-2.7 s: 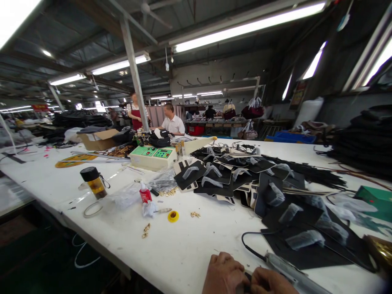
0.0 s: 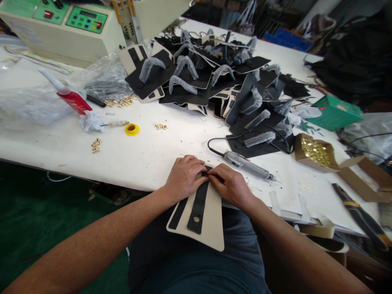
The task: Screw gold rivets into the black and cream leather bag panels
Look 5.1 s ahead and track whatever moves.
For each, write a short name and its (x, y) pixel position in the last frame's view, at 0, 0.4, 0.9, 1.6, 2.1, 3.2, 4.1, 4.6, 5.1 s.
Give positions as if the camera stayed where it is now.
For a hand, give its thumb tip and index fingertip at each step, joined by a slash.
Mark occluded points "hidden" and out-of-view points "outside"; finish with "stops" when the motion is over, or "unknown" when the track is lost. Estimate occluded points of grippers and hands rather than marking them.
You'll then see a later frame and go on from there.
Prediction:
grey electric screwdriver: (249, 166) (249, 166) (249, 166) (244, 164) (255, 150) (263, 153) (254, 157) (247, 155) (247, 153)
right hand: (211, 175)/(206, 177) (210, 175)/(209, 176) (210, 174)/(209, 175) (244, 168)/(245, 159) (267, 150)/(252, 145) (228, 150)/(230, 158) (219, 153)/(221, 159) (210, 160)/(215, 160) (209, 158)/(216, 163)

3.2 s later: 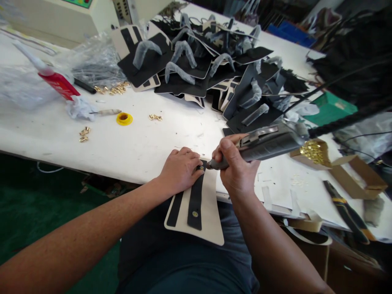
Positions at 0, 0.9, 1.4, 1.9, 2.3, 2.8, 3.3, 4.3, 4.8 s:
black and cream leather panel with wrapped handle: (195, 204) (195, 205) (197, 204) (197, 203) (200, 195) (203, 184) (204, 196) (208, 234) (215, 229)
grey electric screwdriver: (260, 145) (250, 148) (243, 147) (243, 145) (241, 145) (245, 147) (259, 167) (290, 180) (290, 180)
left hand: (203, 170)/(201, 167) (203, 170)/(201, 167) (204, 169)/(200, 166) (203, 169)/(201, 164) (207, 169)/(208, 159) (210, 172)/(214, 157) (213, 179)/(206, 153) (216, 191)/(205, 181) (185, 212)/(210, 207)
right hand: (224, 140)/(226, 150) (214, 144)/(216, 151) (204, 151)/(210, 152) (204, 150)/(211, 155) (208, 148)/(211, 149) (212, 151)/(211, 148) (219, 166)/(214, 163) (224, 197)/(221, 190) (244, 257)/(233, 255)

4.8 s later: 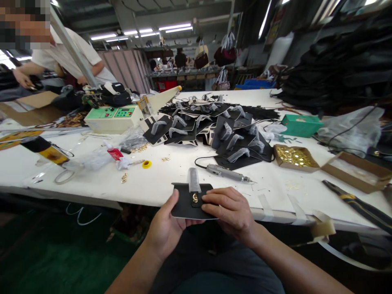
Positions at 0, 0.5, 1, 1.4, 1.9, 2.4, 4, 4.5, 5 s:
black and cream leather panel with wrapped handle: (193, 200) (186, 182) (185, 178) (183, 183) (179, 186) (201, 198) (199, 209) (195, 212) outside
left hand: (176, 190)/(193, 194) (192, 200)/(198, 200) (194, 206)/(200, 202) (192, 206)/(197, 209) unknown
right hand: (211, 214)/(202, 210) (200, 201)/(203, 198) (206, 199)/(207, 207) (204, 200)/(199, 216) (212, 198)/(206, 220) (223, 195)/(219, 202) (207, 186)/(204, 185) (237, 193)/(229, 184) outside

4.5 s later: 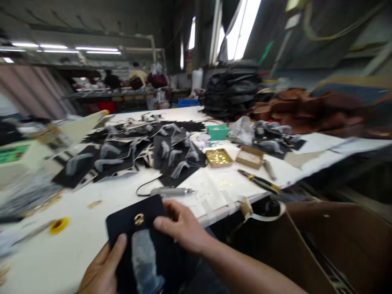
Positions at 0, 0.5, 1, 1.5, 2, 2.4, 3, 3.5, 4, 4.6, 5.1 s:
black and cream leather panel with wrapped handle: (144, 252) (257, 128) (263, 147) stops
black and cream leather panel with wrapped handle: (176, 157) (176, 157) (176, 157) (175, 150) (139, 204) (106, 272) outside outside outside (107, 287) (112, 271)
small gold handle fitting: hidden hidden hidden hidden hidden hidden outside (14, 278) (41, 292) (80, 280) (95, 264)
left hand: (129, 231)/(127, 220) (160, 225)/(164, 222) (133, 216)/(138, 215) (127, 219)/(136, 217) (81, 239)/(107, 224) (56, 272)/(79, 258) outside outside outside outside/(81, 281) outside/(96, 268)
right hand: (157, 223)/(158, 211) (279, 122)/(272, 135) (174, 156)/(176, 156) (171, 141)/(176, 137) (121, 198)/(124, 188) (67, 237)/(74, 230) outside (4, 259)/(17, 259) (43, 292)/outside (87, 278)/(77, 290) (102, 267)/(95, 269)

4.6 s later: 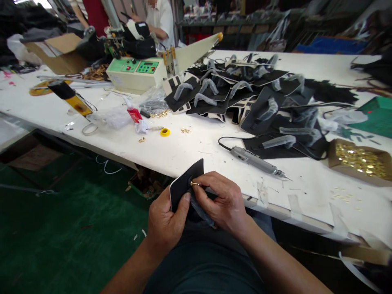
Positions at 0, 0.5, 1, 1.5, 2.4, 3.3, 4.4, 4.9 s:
black and cream leather panel with wrapped handle: (191, 196) (203, 192) (215, 198) (229, 202) (215, 196) (207, 191) (213, 187) (224, 178)
small gold handle fitting: (194, 184) (207, 182) hidden hidden hidden hidden hidden hidden
left hand: (186, 196)/(188, 182) (206, 207)/(206, 184) (201, 188)/(206, 179) (223, 168)/(208, 150) (222, 168)/(221, 162) (224, 168)/(228, 163) (225, 172)/(222, 168) (225, 172)/(227, 165)
right hand: (198, 186)/(192, 188) (211, 187)/(207, 185) (215, 197)/(210, 183) (236, 177)/(230, 176) (230, 165)/(229, 164) (230, 168)/(230, 163) (373, 215)/(368, 214) unknown

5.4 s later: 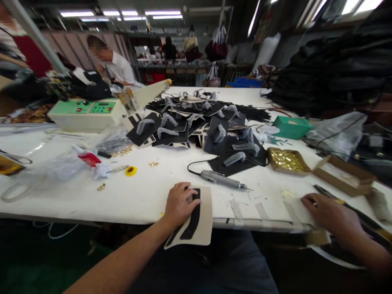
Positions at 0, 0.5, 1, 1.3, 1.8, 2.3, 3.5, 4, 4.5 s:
black and cream leather panel with wrapped handle: (192, 218) (192, 227) (195, 229) (195, 228) (195, 226) (195, 224) (195, 229) stops
grey electric screwdriver: (223, 180) (223, 180) (223, 180) (223, 180) (223, 180) (219, 178) (207, 167) (204, 173) (196, 170)
gold screw rivet: (315, 204) hidden hidden hidden hidden (196, 198) (195, 197) hidden hidden
right hand: (306, 202)/(309, 206) (200, 196)/(201, 200) (196, 196)/(196, 199) (196, 196)/(198, 197) (196, 195)/(198, 199) (220, 183)/(221, 176) (189, 176)/(196, 182) (184, 184)/(192, 188) (186, 173)/(190, 178)

